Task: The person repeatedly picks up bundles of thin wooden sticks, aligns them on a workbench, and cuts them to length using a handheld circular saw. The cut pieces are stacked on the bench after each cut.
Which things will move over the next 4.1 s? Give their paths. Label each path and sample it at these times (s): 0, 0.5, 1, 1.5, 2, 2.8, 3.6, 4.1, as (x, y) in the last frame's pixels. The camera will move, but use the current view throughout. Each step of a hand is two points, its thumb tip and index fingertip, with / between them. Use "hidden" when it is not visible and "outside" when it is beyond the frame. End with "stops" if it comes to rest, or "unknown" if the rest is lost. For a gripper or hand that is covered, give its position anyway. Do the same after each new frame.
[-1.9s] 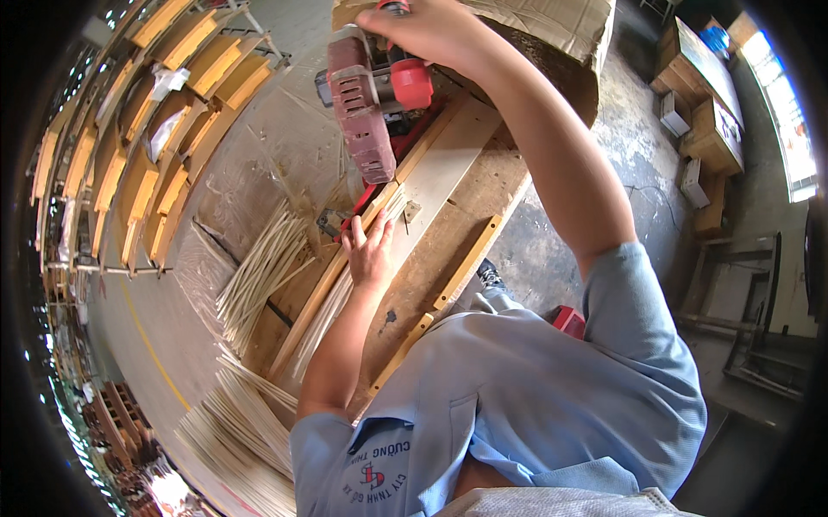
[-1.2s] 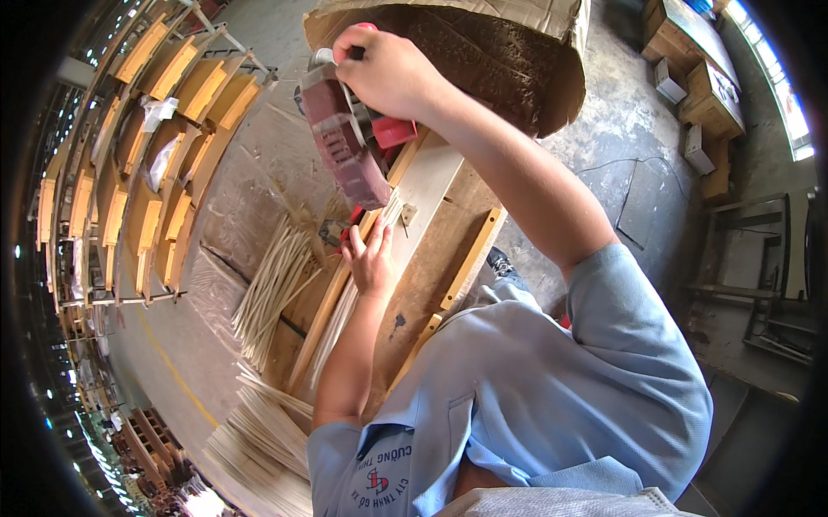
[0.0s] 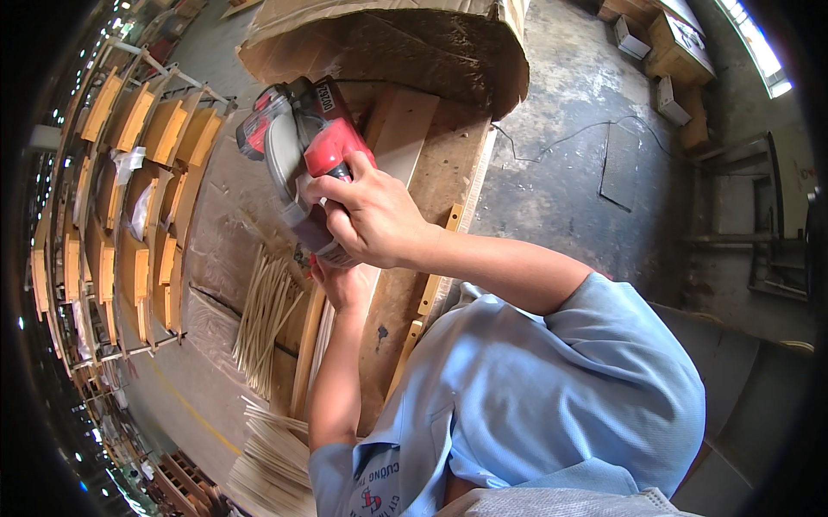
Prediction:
red circular miter saw: (308, 153) (311, 158) (309, 161) (280, 145) (277, 136) stops
bundle of thin wooden sticks: (326, 323) (327, 322) (327, 320) (330, 315) (329, 326) (343, 311) (237, 338) (254, 314)
left hand: (366, 249)/(336, 228) (362, 248)/(332, 231) (363, 247)/(344, 229) (353, 254)/(355, 237) (352, 258)/(347, 241) (346, 321)/(334, 314) (242, 337)/(233, 334) (260, 314)/(253, 309)
right hand: (339, 212)/(316, 196) (352, 223)/(327, 206) (363, 227)/(333, 210) (274, 112)/(279, 77) (354, 242)/(353, 251) (355, 210)/(348, 230) (367, 273)/(370, 272) (369, 264)/(369, 262)

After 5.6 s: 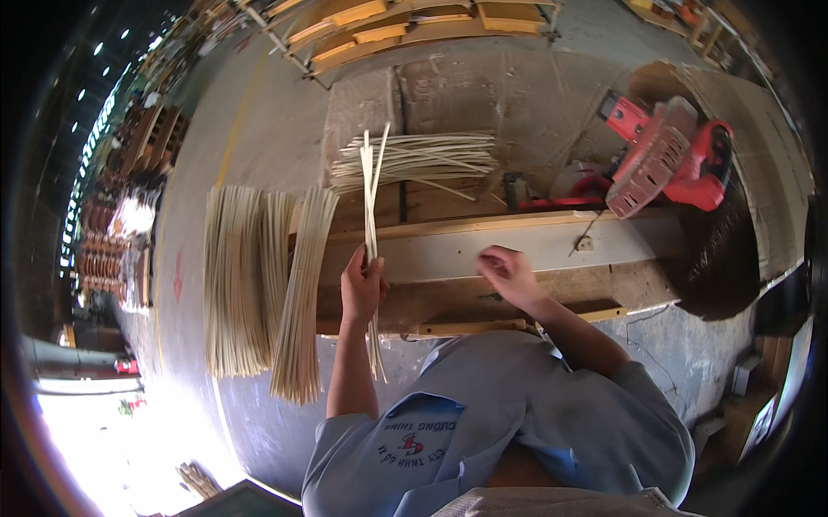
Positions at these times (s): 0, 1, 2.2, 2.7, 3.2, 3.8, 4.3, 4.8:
bundle of thin wooden sticks: (371, 252) (454, 217) (427, 234) (487, 225) (494, 283) (511, 258) (507, 255) (505, 250)
left hand: (376, 266)/(371, 253) (495, 257)/(493, 239) (478, 239)/(490, 250) (500, 282)/(498, 253) (480, 292)/(483, 274) (487, 270)/(480, 280) (493, 264)/(484, 276) (492, 253)/(480, 267)
right hand: (474, 263)/(472, 262) (461, 267)/(441, 238) (490, 288)/(481, 255) (527, 286)/(530, 282) (556, 306)/(569, 312) (573, 237)/(561, 240) (576, 230)/(564, 240) (574, 251)/(573, 256)

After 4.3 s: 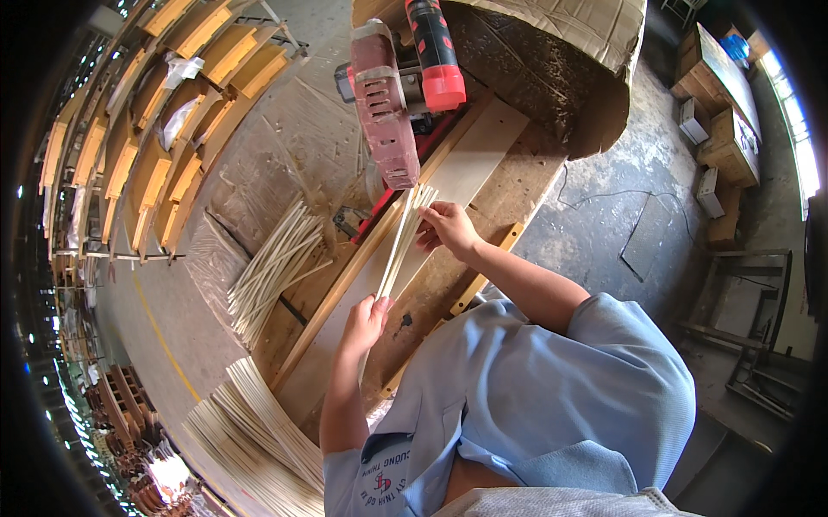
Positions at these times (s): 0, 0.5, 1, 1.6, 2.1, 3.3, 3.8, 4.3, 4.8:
bundle of thin wooden sticks: (387, 280) (381, 279) (376, 278) (375, 280) (377, 281) (375, 277) (362, 277) (354, 281) (354, 280)
left hand: (384, 297)/(390, 308) (377, 288)/(381, 305) (370, 286)/(375, 305) (371, 287)/(376, 305) (373, 289)/(378, 307) (369, 282)/(375, 300) (357, 285)/(348, 286) (408, 246)/(406, 226) (407, 240)/(407, 215)
right hand: (419, 207)/(418, 223) (432, 225)/(437, 227) (426, 257)/(419, 231) (431, 257)/(421, 230) (433, 260)/(423, 232) (416, 262)/(413, 219) (414, 262)/(408, 218) (414, 260)/(406, 211) (422, 249)/(417, 203)

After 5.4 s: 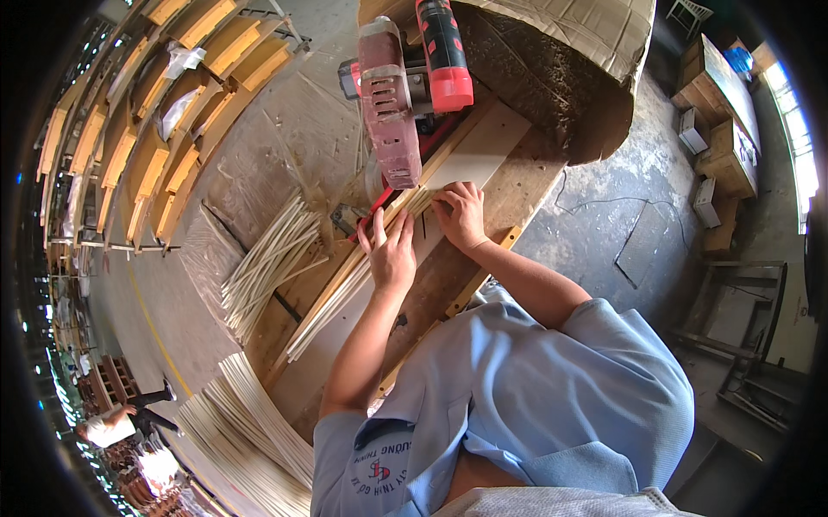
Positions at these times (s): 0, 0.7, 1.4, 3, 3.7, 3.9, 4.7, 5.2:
right hand: (434, 203)/(435, 197) (434, 203)/(439, 193) (431, 203)/(430, 199) (430, 198)/(430, 196) (432, 195)/(427, 189) (432, 210)/(423, 193) (424, 228)/(417, 205) (430, 5)/(432, 3)

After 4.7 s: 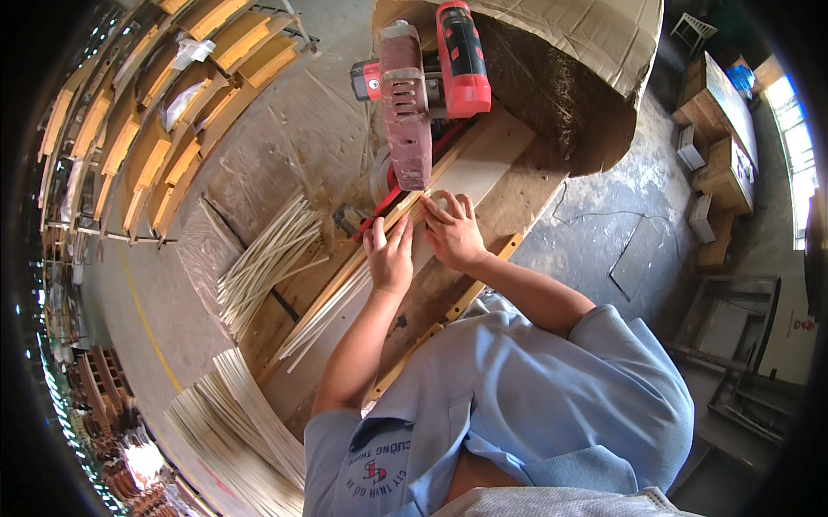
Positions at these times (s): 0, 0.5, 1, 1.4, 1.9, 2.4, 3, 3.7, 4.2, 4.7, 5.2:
red circular miter saw: (418, 94) (416, 95) (414, 94) (418, 124) (426, 126) (431, 120) (427, 121) (425, 127) (429, 134) (420, 114) (422, 93)
left hand: (406, 235)/(409, 221) (406, 234)/(408, 221) (404, 236)/(408, 221) (403, 239)/(408, 222) (407, 237)/(408, 221) (403, 234)/(397, 214) (404, 234)/(388, 209) (356, 225)/(368, 207) (379, 228)/(389, 207) (401, 234)/(407, 220) (411, 235)/(412, 217)
right hand: (429, 231)/(423, 208) (457, 11)/(457, 10) (427, 24)/(429, 36) (442, 95)/(441, 80) (449, 172)/(443, 141) (445, 190)/(441, 156) (445, 200)/(438, 164) (446, 211)/(439, 178) (450, 229)/(444, 198) (436, 98)/(463, 54) (446, 214)/(437, 215)

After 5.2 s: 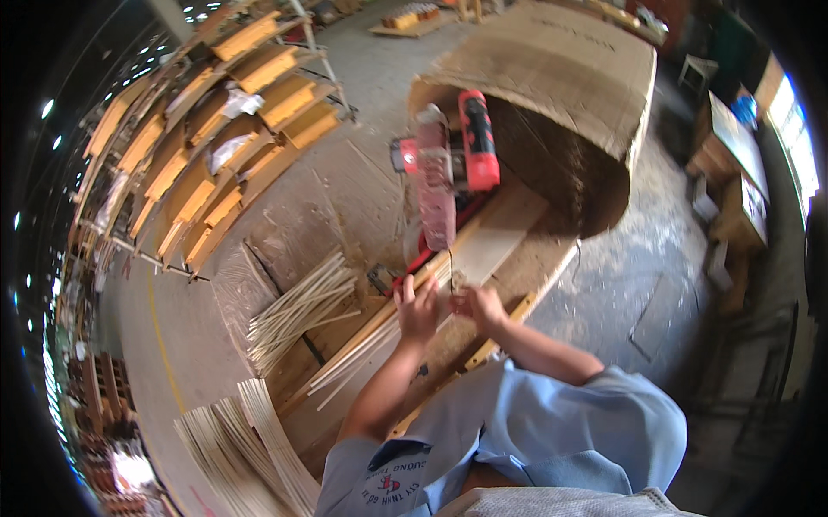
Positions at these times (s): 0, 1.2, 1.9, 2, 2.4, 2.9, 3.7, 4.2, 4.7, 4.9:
bundle of thin wooden sticks: (375, 343) (348, 326) (305, 307) (306, 310) (306, 310) hidden hidden hidden hidden hidden
left hand: (436, 295)/(437, 279) (376, 306)/(370, 299) (320, 315)/(321, 312) (318, 317)/(320, 316) (316, 318)/(319, 315) (315, 311)/(317, 308) (250, 407)/(237, 399) (325, 452)/(292, 450) (328, 441)/(308, 446) (325, 436)/(305, 438)
right hand: (467, 277)/(460, 278) (408, 259)/(402, 269) (357, 343)/(365, 332) (358, 343)/(366, 331) (354, 346)/(355, 329) (348, 331)/(349, 317) (302, 320)/(313, 321) (296, 442)/(290, 436) (298, 437)/(295, 435) (295, 433)/(294, 425)

